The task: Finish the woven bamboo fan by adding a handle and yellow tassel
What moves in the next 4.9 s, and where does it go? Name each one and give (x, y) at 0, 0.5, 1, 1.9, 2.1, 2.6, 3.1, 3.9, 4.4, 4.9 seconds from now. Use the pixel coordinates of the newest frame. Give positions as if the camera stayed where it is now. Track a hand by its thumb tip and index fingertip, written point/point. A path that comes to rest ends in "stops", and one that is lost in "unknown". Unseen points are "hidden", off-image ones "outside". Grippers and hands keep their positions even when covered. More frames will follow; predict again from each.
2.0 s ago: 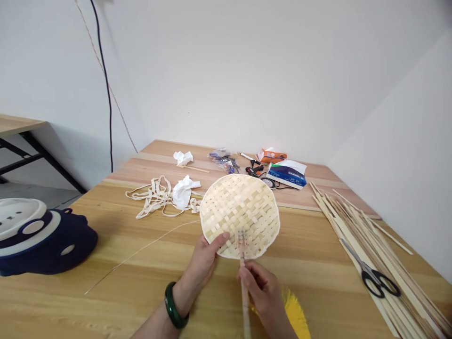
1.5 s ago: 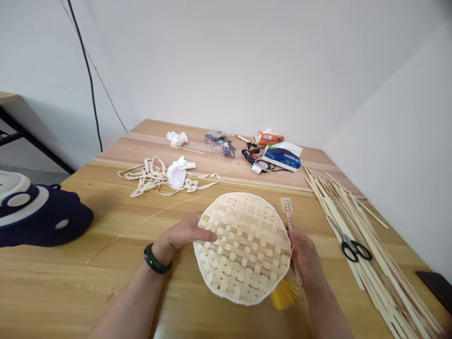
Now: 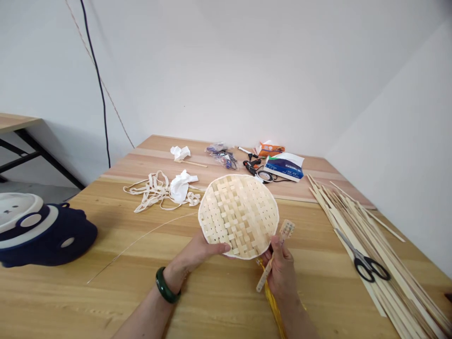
round woven bamboo fan face: (239, 216) (232, 207) (230, 205) (221, 199) (221, 198) (225, 199) (238, 211) (243, 208) (235, 207) (238, 207)
wooden fan handle: (274, 258) (274, 258) (273, 265) (241, 294) (239, 294) (240, 288) (331, 264) (276, 257) (261, 266) (262, 266)
yellow tassel: (274, 309) (273, 307) (278, 313) (283, 312) (281, 310) (281, 304) (278, 308) (260, 257) (281, 255) (281, 253)
left hand: (232, 248)/(235, 229) (229, 239)/(229, 221) (228, 237)/(226, 217) (225, 230)/(220, 206) (225, 230)/(221, 207) (227, 232)/(225, 213) (231, 245)/(233, 224) (211, 220)/(219, 204) (214, 220)/(214, 203) (230, 234)/(230, 216)
right hand: (271, 236)/(268, 244) (277, 236)/(262, 239) (280, 237)/(262, 241) (231, 255)/(225, 274) (231, 256)/(223, 274) (233, 259)/(224, 275) (304, 249)/(307, 246) (262, 231)/(267, 243) (246, 244)/(250, 257) (249, 243)/(253, 258)

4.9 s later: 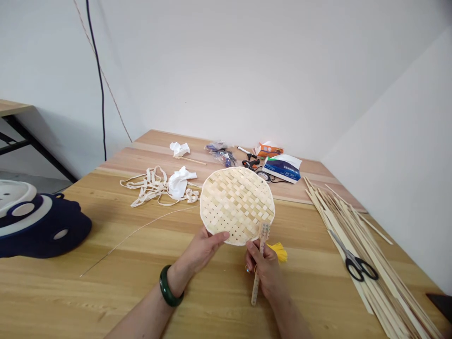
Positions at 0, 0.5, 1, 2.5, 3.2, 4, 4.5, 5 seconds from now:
round woven bamboo fan face: (237, 205) (228, 197) (232, 205) (241, 210) (246, 278) (230, 279) (231, 278) (235, 274)
wooden fan handle: (259, 264) (262, 262) (273, 256) (286, 293) hidden hidden hidden hidden
yellow tassel: (278, 251) (277, 252) (256, 253) (291, 250) hidden hidden (288, 256) (288, 256)
black-handled scissors: (352, 259) (352, 259) (352, 259) (352, 259) (352, 259) (352, 259) (352, 259) (338, 257)
left hand: (229, 231)/(229, 213) (222, 223)/(216, 200) (218, 224)/(227, 211) (221, 224)/(224, 218) (219, 231)/(223, 212) (208, 230)/(227, 220) (216, 233)/(228, 213) (213, 234)/(227, 211)
right hand: (247, 241)/(250, 255) (258, 240)/(247, 241) (262, 233)/(260, 238) (269, 251)/(268, 254) (271, 257)/(266, 249) (274, 269)/(270, 251) (367, 279)/(361, 273) unknown

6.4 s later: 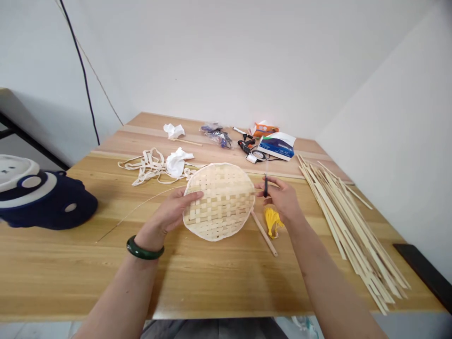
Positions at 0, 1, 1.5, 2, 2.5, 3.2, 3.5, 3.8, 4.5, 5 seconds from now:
round woven bamboo fan face: (219, 202) (214, 216) (215, 217) (215, 218) (217, 219) (217, 214) (218, 209) (220, 206) (215, 233) (208, 244)
black-handled scissors: (266, 187) (253, 201) (272, 189) (264, 192) (268, 192) (235, 173) (239, 152) (236, 156) (226, 223) (227, 232)
left hand: (204, 196)/(208, 192) (202, 206)/(206, 201) (206, 207)/(210, 203) (207, 208)/(209, 204) (203, 210)/(206, 204) (211, 183)/(216, 185) (214, 183)/(219, 178) (211, 188)/(216, 175) (204, 207)/(210, 200) (202, 215)/(210, 205)
right hand: (261, 185)/(262, 180) (256, 207)/(254, 194) (271, 197)/(269, 186) (265, 199)/(260, 189) (265, 199)/(263, 189) (234, 188)/(234, 183) (243, 170)/(244, 160) (246, 176)/(250, 164) (233, 240)/(227, 238) (232, 250)/(224, 246)

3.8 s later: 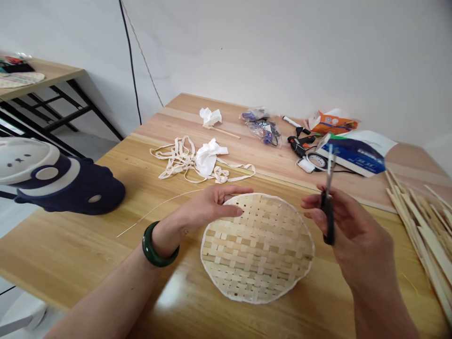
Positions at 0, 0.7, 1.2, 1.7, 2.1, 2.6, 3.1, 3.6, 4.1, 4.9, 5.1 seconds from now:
round woven bamboo fan face: (257, 248) (244, 303) (232, 327) outside outside outside outside outside outside outside outside
black-handled scissors: (327, 197) (282, 324) (278, 335) outside outside outside outside outside outside outside outside
left hand: (247, 215)/(256, 192) (233, 253)/(243, 235) (229, 272)/(242, 246) (224, 273)/(237, 261) (219, 277)/(235, 260) (216, 280)/(235, 259) (220, 279)/(237, 267) (222, 283)/(237, 264) (223, 282)/(235, 267) stops
right hand: (310, 212)/(320, 188) outside/(261, 309) outside/(255, 323) outside/(248, 333) outside outside outside outside outside outside outside

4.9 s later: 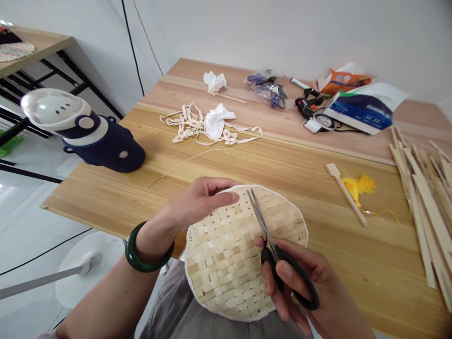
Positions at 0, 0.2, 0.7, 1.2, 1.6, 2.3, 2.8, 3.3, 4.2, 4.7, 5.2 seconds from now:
round woven bamboo fan face: (245, 251) (243, 248) (245, 249) (246, 254) (245, 256) (241, 253) (241, 251) (242, 249) (257, 245) (260, 245) (255, 239)
black-handled scissors: (270, 244) (274, 242) (268, 243) (276, 244) (272, 244) (283, 243) (275, 246) (272, 243) (262, 245) (263, 247) (266, 246)
left hand: (244, 197)/(252, 193) (243, 197)/(253, 193) (243, 197)/(253, 194) (245, 201)/(253, 197) (245, 200)/(252, 194) (236, 199)/(247, 189) (240, 202)/(250, 201) (241, 203)/(253, 198) (251, 206)/(258, 204) (249, 207)/(257, 202) (247, 204)/(254, 197)
right hand: (273, 261)/(252, 247) (283, 254)/(255, 248) (275, 253)/(248, 248) (282, 259)/(258, 243) (279, 256)/(250, 249) (291, 254)/(266, 247) (281, 259)/(255, 249) (278, 254)/(254, 247) (267, 252)/(247, 242) (270, 259)/(246, 249) (276, 256)/(251, 248)

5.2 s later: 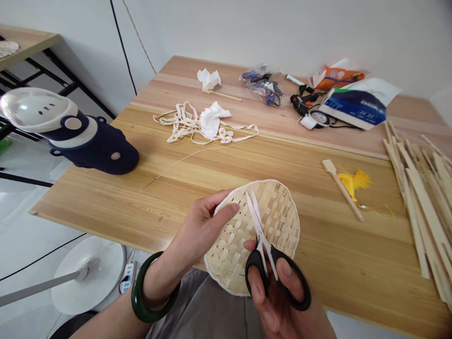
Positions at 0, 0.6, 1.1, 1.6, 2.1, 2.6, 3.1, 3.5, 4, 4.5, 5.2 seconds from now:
round woven bamboo fan face: (252, 238) (257, 244) (259, 247) (253, 239) (253, 238) (257, 243) (259, 243) (257, 239) (264, 245) (260, 242) (256, 241)
left hand: (243, 203)/(251, 196) (241, 207)/(250, 201) (242, 211)/(248, 203) (240, 209)/(247, 201) (240, 209)/(248, 200) (240, 209)/(247, 200) (240, 210)/(249, 201) (241, 210)/(249, 208) (243, 213)/(251, 208) (242, 214)/(249, 207) (241, 212)/(248, 205)
right hand: (273, 254)/(248, 247) (270, 255)/(243, 247) (274, 266)/(244, 256) (280, 256)/(255, 252) (278, 257)/(252, 253) (278, 258)/(248, 252) (280, 253)/(252, 249) (271, 252)/(243, 248) (269, 261)/(246, 248) (268, 263)/(240, 253) (271, 264)/(245, 256)

